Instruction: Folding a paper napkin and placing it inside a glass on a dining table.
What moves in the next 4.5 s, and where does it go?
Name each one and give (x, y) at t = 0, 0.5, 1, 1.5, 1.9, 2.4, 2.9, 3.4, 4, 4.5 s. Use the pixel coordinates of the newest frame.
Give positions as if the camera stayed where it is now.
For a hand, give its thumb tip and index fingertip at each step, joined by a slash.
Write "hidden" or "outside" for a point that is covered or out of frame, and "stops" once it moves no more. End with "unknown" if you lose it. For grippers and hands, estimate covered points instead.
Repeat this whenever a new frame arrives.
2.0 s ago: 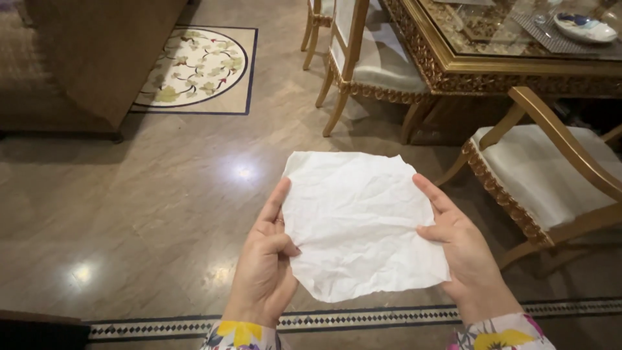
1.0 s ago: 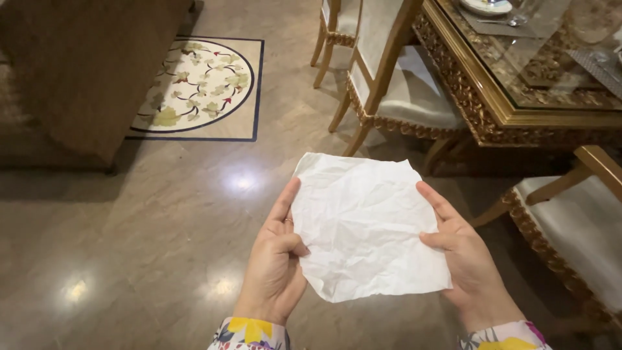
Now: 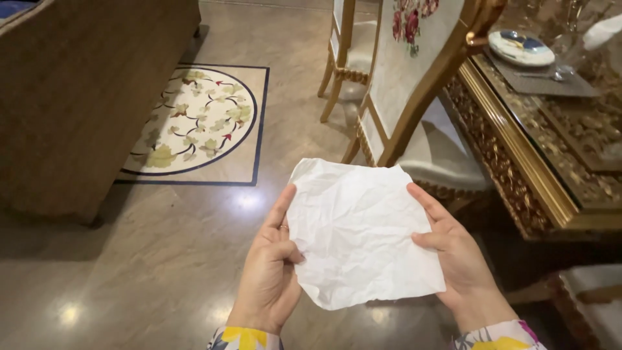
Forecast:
white paper napkin: (362, 232) (347, 161) (302, 100) (275, 71) (275, 45) (286, 16) outside outside outside outside
left hand: (301, 260)/(298, 186) (298, 177)/(295, 127) (254, 104)/(260, 69) (231, 70)/(240, 45) (236, 43)/(244, 22) (254, 14)/outside outside outside outside outside
right hand: (411, 238)/(404, 189) (390, 165)/(385, 131) (338, 109)/(340, 84) (306, 79)/(312, 61) (305, 51)/(308, 36) (311, 21)/(313, 8) outside outside outside outside

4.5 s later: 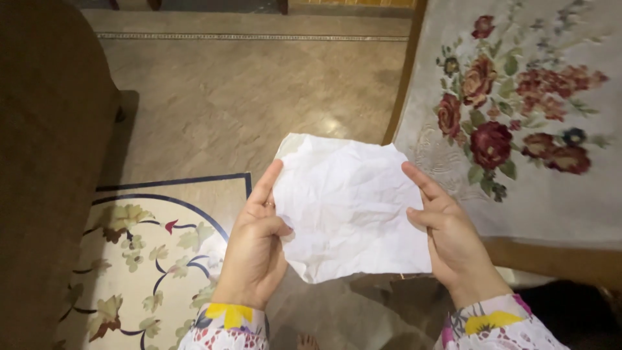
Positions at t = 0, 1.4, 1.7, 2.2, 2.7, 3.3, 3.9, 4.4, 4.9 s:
white paper napkin: (350, 207) (287, 39) (295, 23) outside outside outside outside outside (532, 2)
left hand: (288, 231)/(284, 162) (241, 38)/(251, 6) (249, 16)/outside outside outside outside outside outside outside
right hand: (406, 215)/(399, 169) (326, 48)/(335, 26) (334, 34)/(343, 15) (353, 2)/outside outside outside outside outside (543, 20)/(570, 19)

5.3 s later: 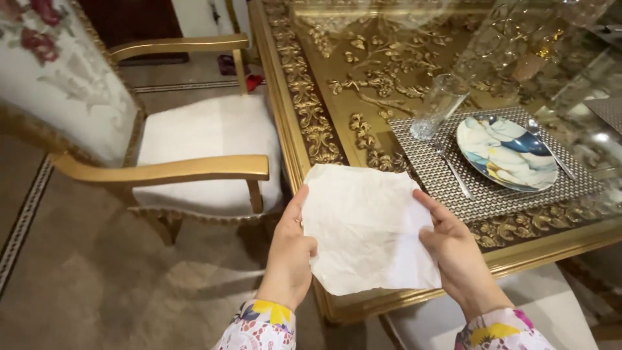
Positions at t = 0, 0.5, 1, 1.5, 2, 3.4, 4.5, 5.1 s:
white paper napkin: (367, 228) (363, 207) (365, 199) (366, 201) (366, 200) (370, 205) (373, 199) (375, 193)
left hand: (317, 249)/(309, 189) (320, 216)/(320, 168) (329, 200)/(332, 157) (353, 188)/(347, 168) (356, 182)/(333, 154) (337, 174)/(321, 155) (326, 182)/(332, 182) (364, 176)/(372, 162)
right hand: (417, 235)/(411, 197) (408, 216)/(401, 185) (412, 196)/(410, 173) (356, 186)/(360, 165) (380, 183)/(394, 162) (398, 177)/(409, 159) (418, 199)/(411, 193) (388, 178)/(390, 156)

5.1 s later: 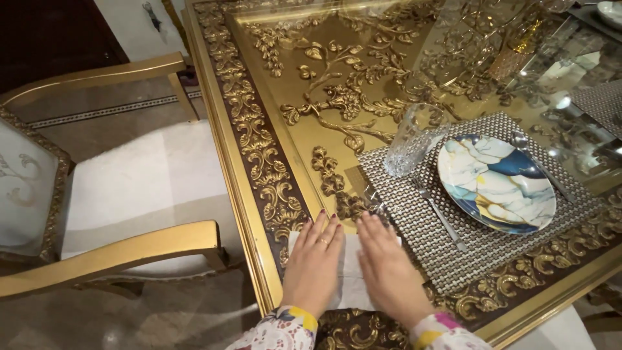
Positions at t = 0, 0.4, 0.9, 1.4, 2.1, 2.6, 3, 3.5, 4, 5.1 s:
white paper napkin: (348, 270) (347, 273) (346, 272) (354, 272) (347, 273) (343, 270) (343, 268) (333, 267) (339, 268) (350, 276)
left hand: (333, 246)/(340, 224) (343, 265)/(333, 233) (329, 266)/(301, 225) (354, 266)/(353, 239) (350, 261)/(351, 242) (344, 257)/(351, 243) (341, 258)/(348, 236) (319, 253)/(293, 210) (322, 267)/(333, 253) (335, 275)/(344, 268)
right hand: (362, 251)/(361, 220) (352, 268)/(360, 232) (369, 264)/(389, 231) (396, 251)/(397, 236) (370, 278)/(375, 275) (358, 294)/(357, 285) (351, 294)/(350, 283) (350, 282)/(355, 251) (349, 281)/(356, 241) (359, 271)/(354, 246)

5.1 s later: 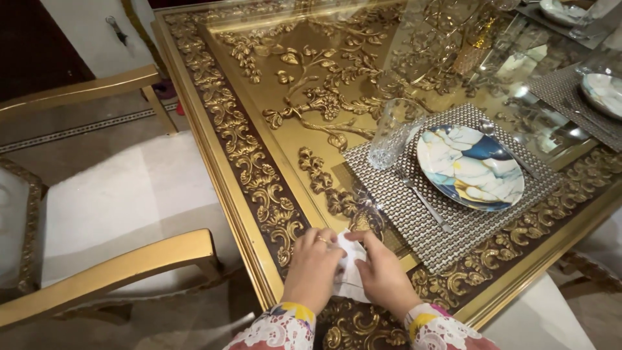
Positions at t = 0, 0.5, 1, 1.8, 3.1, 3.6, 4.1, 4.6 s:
white paper napkin: (349, 265) (349, 268) (349, 267) (358, 227) (419, 81) (402, 100) stops
left hand: (334, 267)/(342, 260) (337, 269)/(343, 259) (335, 275)/(326, 260) (349, 235)/(345, 232) (409, 91)/(412, 70) (398, 105)/(396, 95) (402, 109)/(396, 104) (396, 111)/(395, 111)
right hand: (357, 260)/(350, 236) (362, 260)/(359, 218) (361, 273)/(377, 252) (370, 233)/(380, 222) (427, 95)/(430, 85) (413, 108)/(415, 95) (417, 111)/(417, 106) (402, 119)/(413, 105)

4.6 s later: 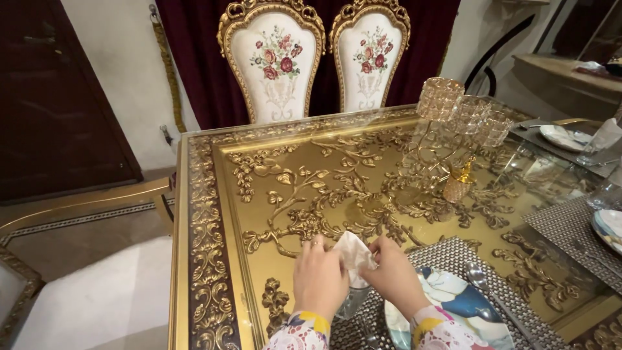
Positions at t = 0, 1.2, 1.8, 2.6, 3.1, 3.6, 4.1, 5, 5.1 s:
white paper napkin: (355, 257) (352, 262) (350, 272) (350, 269) (353, 265) (355, 264) (354, 267) stops
left hand: (343, 269)/(343, 267) (332, 275)/(322, 253) (348, 315)/(328, 257) (344, 283)/(348, 258) (343, 268)/(347, 253) (344, 269)/(345, 256) (339, 275)/(339, 250) (324, 327)/(315, 281) (322, 334)/(313, 286)
right hand: (360, 269)/(373, 253) (373, 276)/(378, 279) (352, 256)/(348, 250) (375, 277)/(353, 264) (367, 266)/(362, 262) (372, 265)/(368, 262) (381, 267)/(363, 256) (401, 307)/(401, 280) (403, 316)/(407, 289)

